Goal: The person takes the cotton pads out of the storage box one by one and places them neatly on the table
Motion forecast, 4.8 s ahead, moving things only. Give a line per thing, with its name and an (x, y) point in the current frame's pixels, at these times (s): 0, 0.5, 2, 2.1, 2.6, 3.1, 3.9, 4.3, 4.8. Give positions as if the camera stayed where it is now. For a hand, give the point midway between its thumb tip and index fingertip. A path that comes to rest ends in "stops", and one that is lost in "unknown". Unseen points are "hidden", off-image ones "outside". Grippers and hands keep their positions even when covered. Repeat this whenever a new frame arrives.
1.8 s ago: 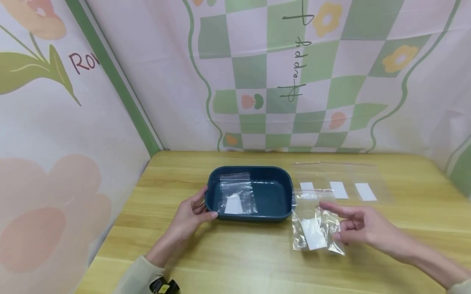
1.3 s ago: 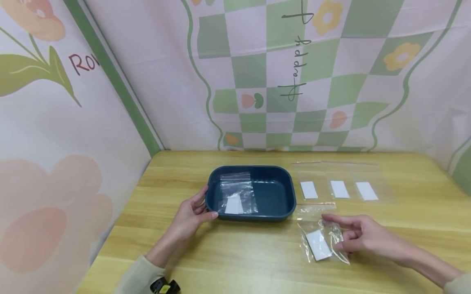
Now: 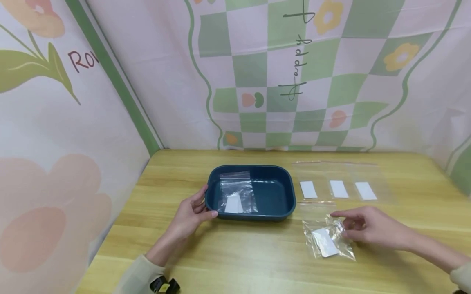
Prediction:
clear zip bag with white cotton pad: (238, 194) (238, 194) (234, 194) (234, 194) (231, 193) (231, 191) (256, 182) (279, 182) (330, 204)
right hand: (345, 224) (322, 190) (259, 188) (257, 187) (242, 189) (242, 188) (266, 180) (294, 180) (343, 195)

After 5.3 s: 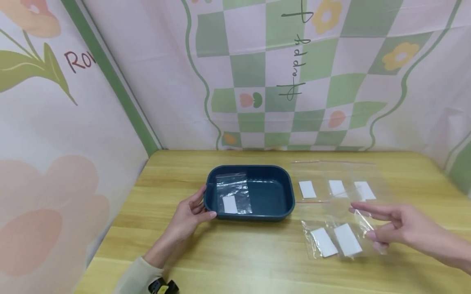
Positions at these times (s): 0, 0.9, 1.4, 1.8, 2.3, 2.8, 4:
clear zip bag with white cotton pad: (354, 229) (363, 232) (361, 232) (361, 233) (356, 239) stops
right hand: (369, 216) (378, 223) (381, 225) (386, 225) (381, 213) (303, 174) (252, 187)

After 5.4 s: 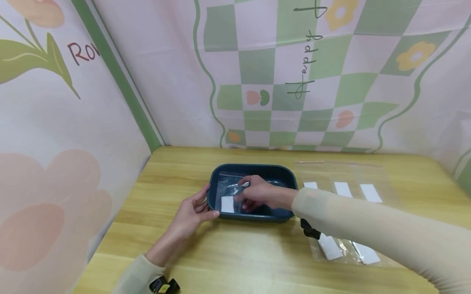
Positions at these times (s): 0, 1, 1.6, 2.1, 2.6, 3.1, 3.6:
clear zip bag with white cotton pad: (231, 195) (235, 191) (256, 181) (338, 184) (400, 226) (410, 239) (409, 240)
right hand: (246, 193) (247, 189) (270, 174) (354, 173) (419, 212) (428, 227) (426, 229)

